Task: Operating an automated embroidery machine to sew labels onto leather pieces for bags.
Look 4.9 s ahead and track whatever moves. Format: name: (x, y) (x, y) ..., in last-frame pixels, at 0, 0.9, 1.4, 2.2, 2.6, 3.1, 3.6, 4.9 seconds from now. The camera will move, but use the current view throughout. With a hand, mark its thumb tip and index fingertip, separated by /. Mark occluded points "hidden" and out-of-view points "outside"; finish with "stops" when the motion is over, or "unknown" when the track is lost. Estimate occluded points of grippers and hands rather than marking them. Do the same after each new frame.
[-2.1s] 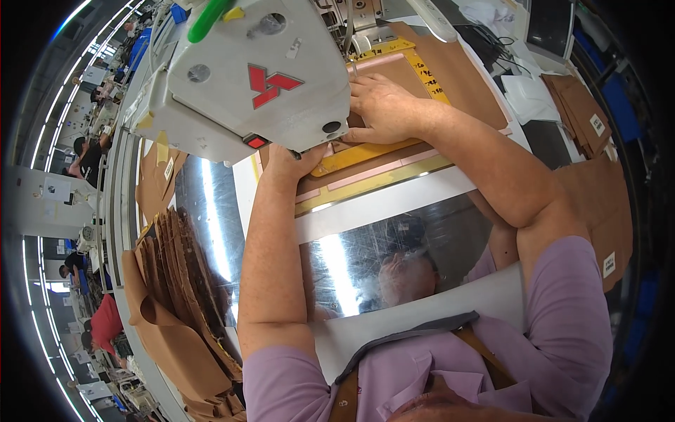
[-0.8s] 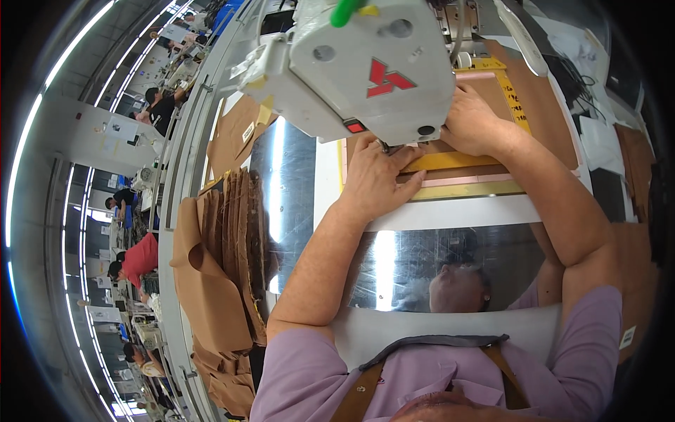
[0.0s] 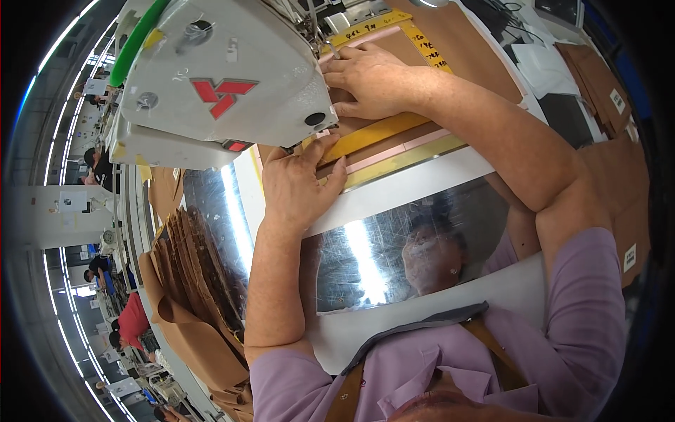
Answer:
left hand: (342, 162)/(333, 137) (356, 161)/(341, 132) (364, 161)/(346, 132) (366, 158)/(347, 126) (362, 152)/(348, 121) (365, 160)/(352, 128) (388, 190)/(368, 152) (239, 118)/(197, 105)
right hand: (336, 110)/(324, 78) (337, 111)/(324, 77) (337, 112)/(325, 75) (345, 110)/(329, 75) (339, 101)/(327, 72) (343, 94)/(333, 76) (351, 104)/(339, 91) (363, 138)/(347, 113)

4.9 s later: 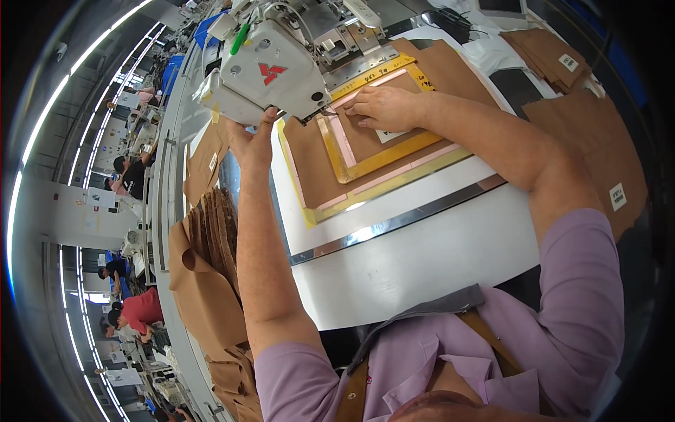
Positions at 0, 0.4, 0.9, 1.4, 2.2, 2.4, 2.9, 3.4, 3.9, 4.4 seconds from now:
left hand: (274, 108)/(244, 100) (296, 172)/(262, 159) (291, 223)/(270, 213) (290, 227)/(269, 216) (288, 233)/(257, 219) (290, 236)/(260, 222) (298, 252)/(271, 235) (306, 262)/(282, 244) (308, 260)/(289, 244) (306, 260)/(291, 245)
right hand: (360, 129)/(349, 113) (385, 105)/(378, 82) (475, 15)/(487, 4) (486, 9)/(500, 9) (495, 7)/(510, 18) (499, 10)/(513, 21) (512, 20)/(522, 27) (521, 26)/(537, 36) (520, 17)/(531, 20) (371, 195)/(376, 183)

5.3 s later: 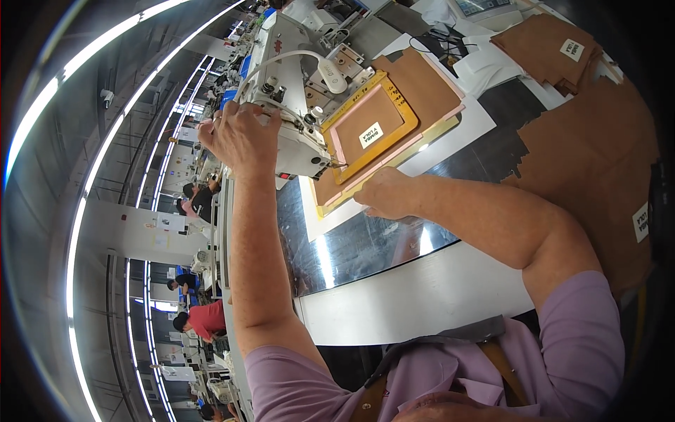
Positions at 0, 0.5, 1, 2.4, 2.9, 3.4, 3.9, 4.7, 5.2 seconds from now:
thin sewing thread: (264, 112) (303, 161) (249, 115) (259, 111) (261, 114) (262, 109) (283, 127) (264, 101) (253, 101)
left hand: (264, 113)/(258, 117) (302, 169)/(301, 169) (248, 115)/(245, 111) (261, 121)/(252, 113) (262, 118)/(254, 115) (268, 121)/(255, 107) (280, 130)/(272, 127) (252, 111)/(254, 119) (247, 111)/(247, 110)

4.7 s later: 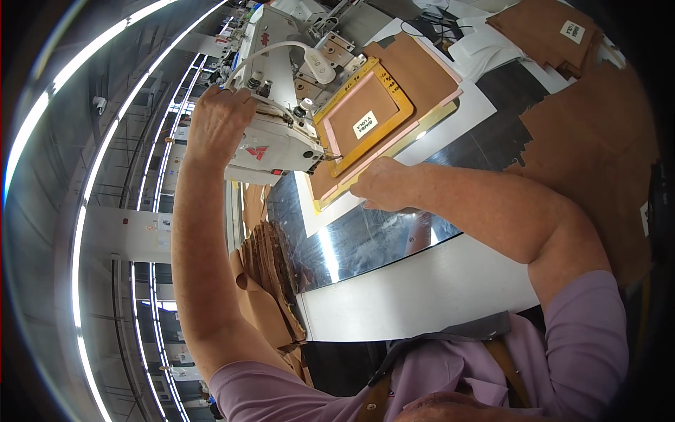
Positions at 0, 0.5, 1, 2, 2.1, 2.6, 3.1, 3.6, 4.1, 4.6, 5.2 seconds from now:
thin sewing thread: (251, 96) (239, 98) (246, 99) (262, 132) (264, 136) (260, 93) (253, 95) (272, 140) (325, 175) (302, 130) (294, 124)
left hand: (239, 108)/(241, 115) (233, 108)/(233, 107) (240, 106)/(239, 111) (258, 143)/(256, 138) (260, 145)/(256, 138) (249, 104)/(251, 105) (245, 105)/(247, 108) (265, 144)/(266, 138) (322, 175)/(322, 182) (456, 319)/(451, 319) (448, 318)/(445, 318)

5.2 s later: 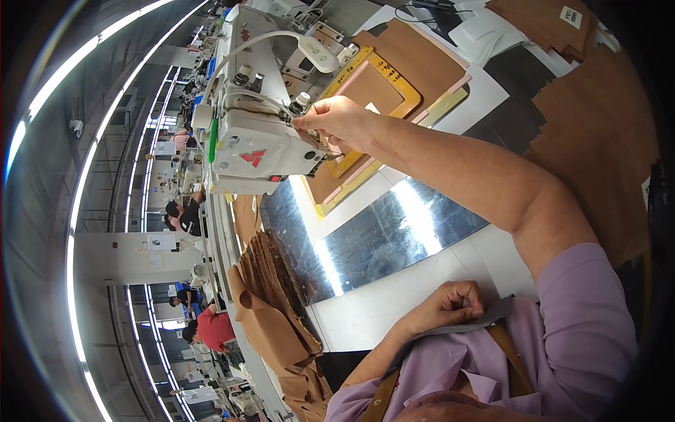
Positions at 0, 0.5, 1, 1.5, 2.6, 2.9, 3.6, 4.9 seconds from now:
thin sewing thread: (293, 122) (302, 107) (326, 131) (326, 143) (330, 137) (332, 142) (451, 241) (444, 189)
left hand: (478, 314)/(474, 314) (470, 295)/(467, 295) (457, 284)/(452, 282) (457, 282)/(451, 280) (461, 280)/(455, 279) (461, 276)/(458, 273) (459, 271)/(456, 267) (418, 254)/(415, 256)
right hand: (294, 124)/(311, 129) (300, 114)/(319, 116) (320, 132)/(325, 135) (319, 144)/(324, 147) (333, 138)/(334, 137) (336, 137)/(337, 138) (455, 225)/(456, 227) (470, 110)/(474, 107)

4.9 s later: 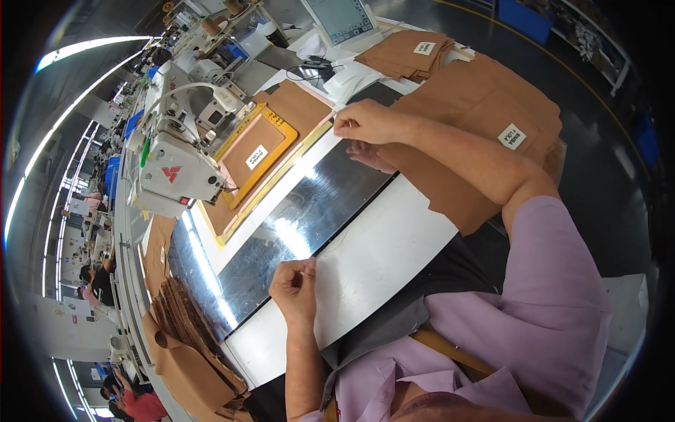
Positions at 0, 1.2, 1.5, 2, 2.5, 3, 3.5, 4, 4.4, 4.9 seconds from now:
thread snips on a black cord: hidden (313, 69) (306, 60) (363, 91) (311, 195) (301, 207) (309, 191) (304, 142) (314, 139) (315, 132)
thin sewing thread: (323, 200) (295, 200) (285, 201) (285, 196) (268, 192) (271, 202) (285, 199) (297, 232) (248, 194) (252, 193)
left hand: (312, 261)/(309, 264) (295, 203)/(293, 203) (293, 201)/(290, 201) (285, 198)/(282, 198) (266, 198)/(264, 201) (268, 203)/(263, 206) (286, 208)/(280, 212) (298, 232)/(292, 231) (306, 286)/(304, 276) (314, 293)/(303, 271)
right hand: (337, 137)/(341, 135) (314, 68)/(315, 67) (311, 61)/(314, 58) (360, 98)/(356, 93) (304, 209)/(299, 214) (285, 197)/(288, 217) (289, 182)/(297, 196) (299, 155)/(302, 144) (309, 145)/(307, 136) (311, 139)/(309, 129)

